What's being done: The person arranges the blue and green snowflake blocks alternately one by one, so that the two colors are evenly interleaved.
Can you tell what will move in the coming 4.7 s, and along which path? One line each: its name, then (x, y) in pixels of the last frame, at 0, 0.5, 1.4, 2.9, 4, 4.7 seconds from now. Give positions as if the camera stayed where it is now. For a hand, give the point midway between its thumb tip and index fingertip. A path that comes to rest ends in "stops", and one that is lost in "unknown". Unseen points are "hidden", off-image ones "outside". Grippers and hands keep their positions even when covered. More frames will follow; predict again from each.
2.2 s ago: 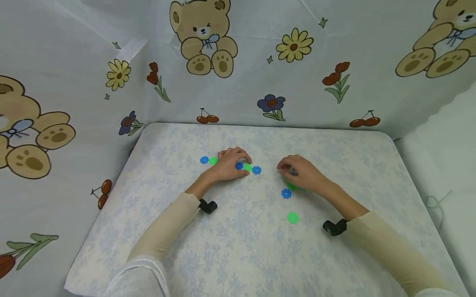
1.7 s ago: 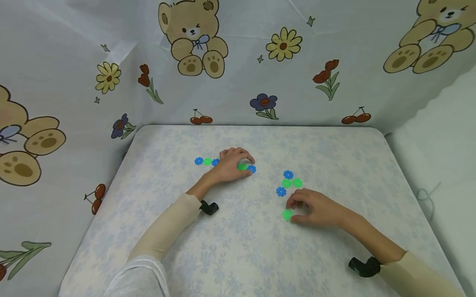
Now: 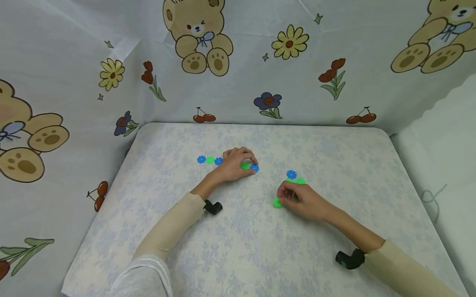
green snowflake block: (278, 203) (276, 189) (266, 173) stops
blue snowflake block: (284, 191) (284, 191) (284, 191) (284, 191) (280, 184) (275, 173)
left hand: (259, 169) (259, 169) (259, 169) (263, 169) (268, 170) (268, 171)
right hand: (283, 200) (279, 187) (271, 171) (286, 189) (286, 183) (278, 171)

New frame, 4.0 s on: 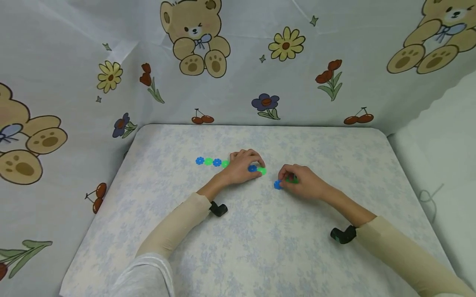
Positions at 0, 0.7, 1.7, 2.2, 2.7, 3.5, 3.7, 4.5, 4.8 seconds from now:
blue snowflake block: (278, 185) (273, 174) stops
green snowflake block: (287, 184) (287, 184) (287, 184) (287, 184) (287, 186) (283, 175) stops
left hand: (266, 171) (266, 171) (266, 171) (272, 171) (278, 173) (277, 173) (277, 173) (282, 172) (287, 173)
right hand: (283, 183) (276, 172) (275, 171) (293, 180) (291, 186) (287, 176) (286, 175) (301, 183) (302, 184)

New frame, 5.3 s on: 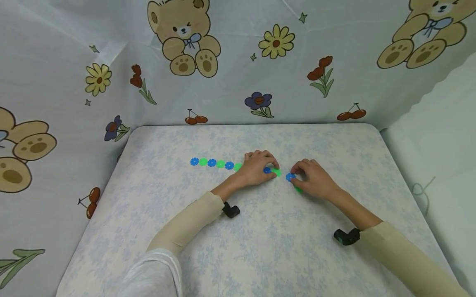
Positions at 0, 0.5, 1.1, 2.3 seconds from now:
green snowflake block: (299, 189) (299, 189) (299, 189) (297, 175)
left hand: (281, 172) (281, 172) (283, 172) (292, 174)

